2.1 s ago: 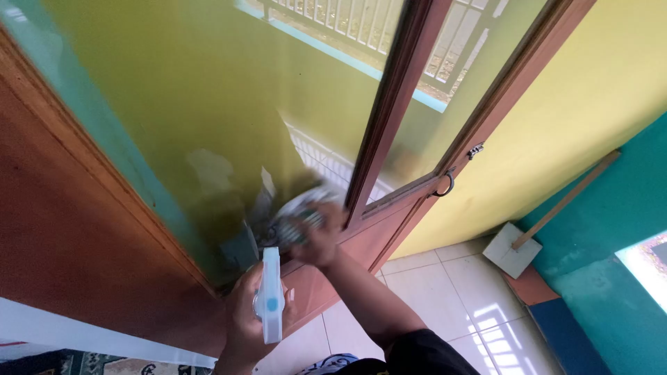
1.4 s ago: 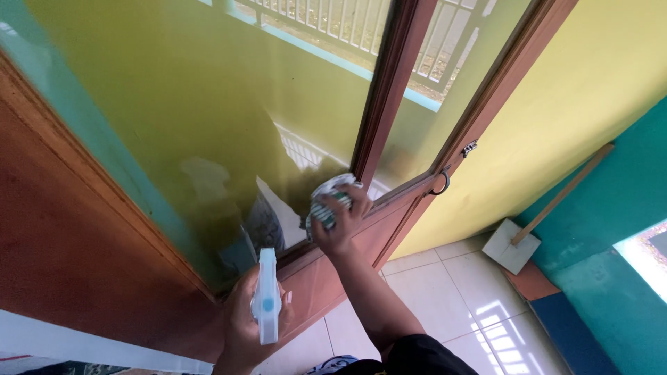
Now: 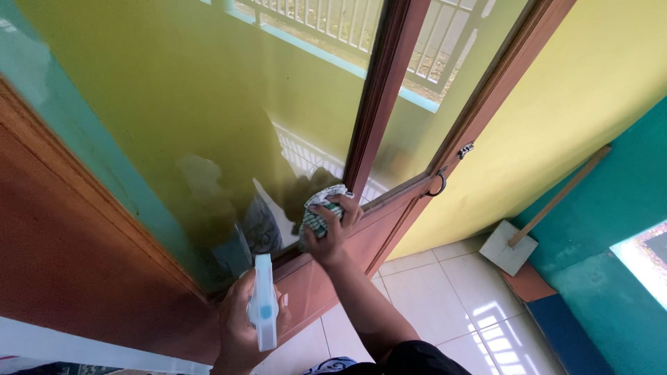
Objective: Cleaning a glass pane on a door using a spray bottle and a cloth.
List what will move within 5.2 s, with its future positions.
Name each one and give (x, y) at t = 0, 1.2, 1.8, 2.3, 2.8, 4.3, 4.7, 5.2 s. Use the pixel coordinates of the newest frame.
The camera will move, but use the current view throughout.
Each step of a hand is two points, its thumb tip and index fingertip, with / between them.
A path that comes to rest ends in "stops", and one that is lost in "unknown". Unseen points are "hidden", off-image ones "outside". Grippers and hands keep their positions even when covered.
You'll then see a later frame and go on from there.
green and white checked cloth: (323, 211) (304, 221) (324, 218) (310, 228) (297, 236) (287, 231) (276, 239) (280, 234)
right hand: (303, 224)/(311, 210) (290, 241)/(290, 227) (308, 229)/(317, 216) (306, 239)/(310, 224) (286, 244)/(291, 234) (275, 250)/(275, 237) (262, 258)/(266, 254) (265, 257)/(268, 248)

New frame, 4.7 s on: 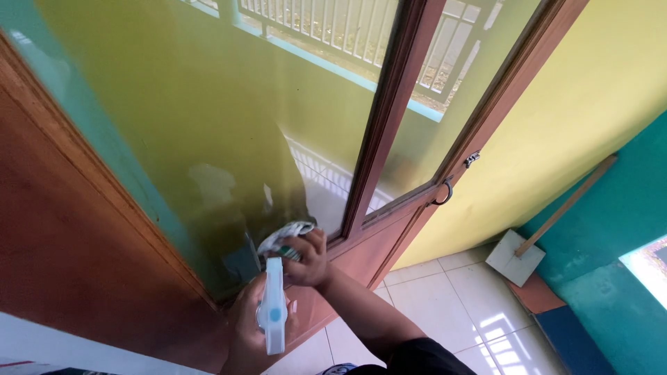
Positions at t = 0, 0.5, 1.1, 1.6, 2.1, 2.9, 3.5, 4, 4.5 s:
clear spray bottle with white and blue head: (274, 312) (274, 316) (261, 316) (241, 321) (248, 320) (250, 322) (245, 325) stops
green and white checked cloth: (286, 243) (291, 237) (299, 224) (278, 238) (300, 214) (306, 206) (308, 198) (306, 202) (298, 206)
left hand: (298, 308)/(272, 273) (296, 310)/(270, 276) (288, 308)/(264, 273) (268, 310)/(241, 277) (273, 311)/(247, 279) (276, 315)/(251, 284) (274, 314)/(247, 281) stops
right hand: (272, 262)/(277, 257) (275, 260)/(278, 251) (283, 241)/(283, 229) (263, 253)/(262, 248) (281, 235)/(281, 216) (284, 217)/(292, 200) (283, 204)/(295, 190) (273, 220)/(281, 201) (270, 220)/(276, 205)

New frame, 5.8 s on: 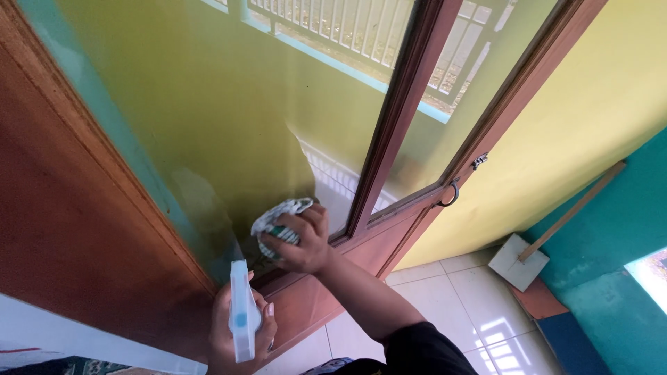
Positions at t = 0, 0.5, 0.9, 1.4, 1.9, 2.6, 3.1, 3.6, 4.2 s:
green and white checked cloth: (280, 226) (286, 222) (280, 221) (283, 221) (282, 212) (290, 205) (302, 200) (301, 199) (322, 192)
right hand: (265, 240)/(269, 225) (273, 235)/(276, 226) (268, 243)/(270, 223) (265, 241)/(267, 229) (259, 235)/(263, 216) (263, 219)/(268, 202) (276, 212)/(281, 189) (278, 211)/(281, 189) (303, 199)/(308, 173)

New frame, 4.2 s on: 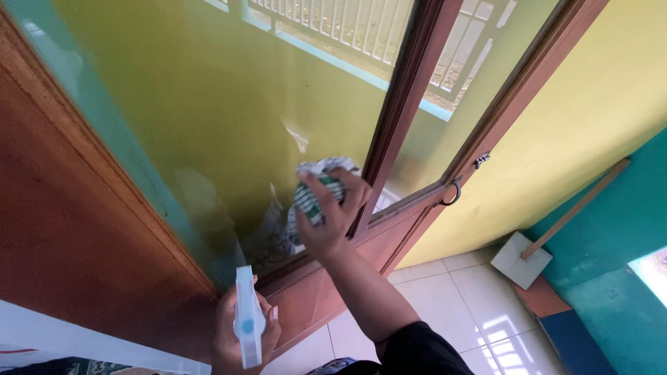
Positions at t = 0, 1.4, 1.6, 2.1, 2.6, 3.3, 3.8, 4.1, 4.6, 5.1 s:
green and white checked cloth: (320, 195) (321, 198) (299, 214) (284, 226) (289, 224) (331, 195) (326, 196) (298, 218) stops
right hand: (302, 202)/(306, 176) (301, 210)/(306, 182) (278, 236)/(283, 208) (267, 247)/(265, 227) (279, 246)/(273, 224) (317, 207)/(315, 179) (312, 208)/(311, 180) (287, 231)/(280, 215) (290, 238)/(283, 217) (284, 234)/(282, 213)

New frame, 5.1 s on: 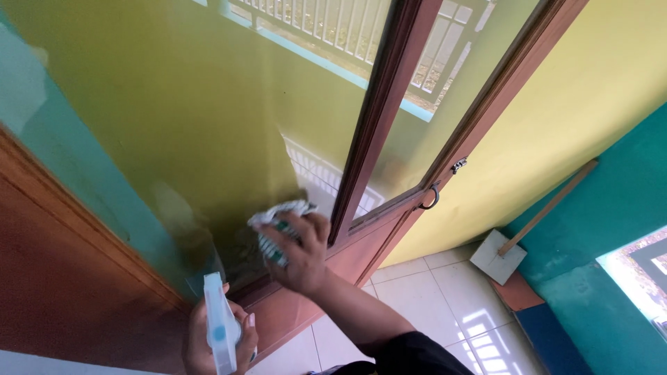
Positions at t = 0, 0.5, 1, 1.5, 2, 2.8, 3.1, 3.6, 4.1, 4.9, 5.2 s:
green and white checked cloth: (278, 229) (282, 230) (283, 230) (272, 234) (271, 241) (311, 205) (302, 211) (300, 212) (301, 211) (285, 236) (316, 208)
left hand: (253, 321)/(218, 288) (251, 319)/(217, 289) (251, 316)/(214, 285) (256, 315)/(235, 292) (251, 321)/(223, 294) (252, 319)/(218, 290) (249, 316)/(216, 286) (248, 319)/(216, 291) (245, 318)/(210, 290) stops
right hand: (264, 245)/(260, 224) (279, 252)/(265, 228) (278, 251)/(268, 227) (263, 258)/(255, 235) (262, 264)/(254, 240) (294, 221)/(299, 190) (289, 226)/(284, 203) (289, 230)/(278, 205) (290, 228)/(283, 196) (278, 260)/(271, 224) (301, 225)/(312, 184)

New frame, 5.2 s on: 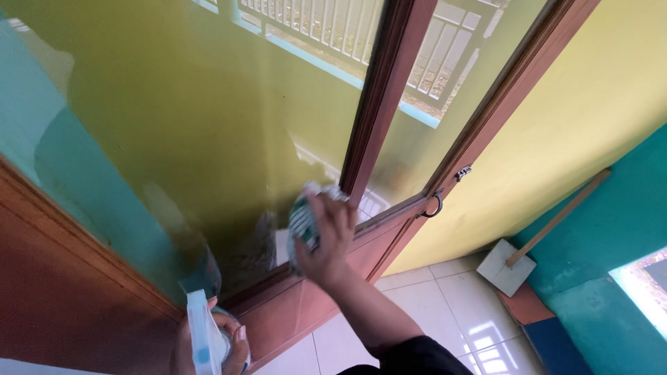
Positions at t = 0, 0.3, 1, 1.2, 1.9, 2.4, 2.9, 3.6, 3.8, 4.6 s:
green and white checked cloth: (314, 217) (316, 214) (285, 237) (283, 233) (289, 234) (282, 244) (277, 249) (311, 214) (280, 244) (306, 216)
right hand: (299, 233)/(310, 192) (303, 232)/(305, 195) (281, 260)/(274, 225) (281, 257)/(269, 222) (285, 262)/(279, 220) (280, 271)/(266, 232) (272, 274)/(259, 242) (303, 229)/(298, 198) (276, 266)/(272, 236) (300, 229)/(297, 203)

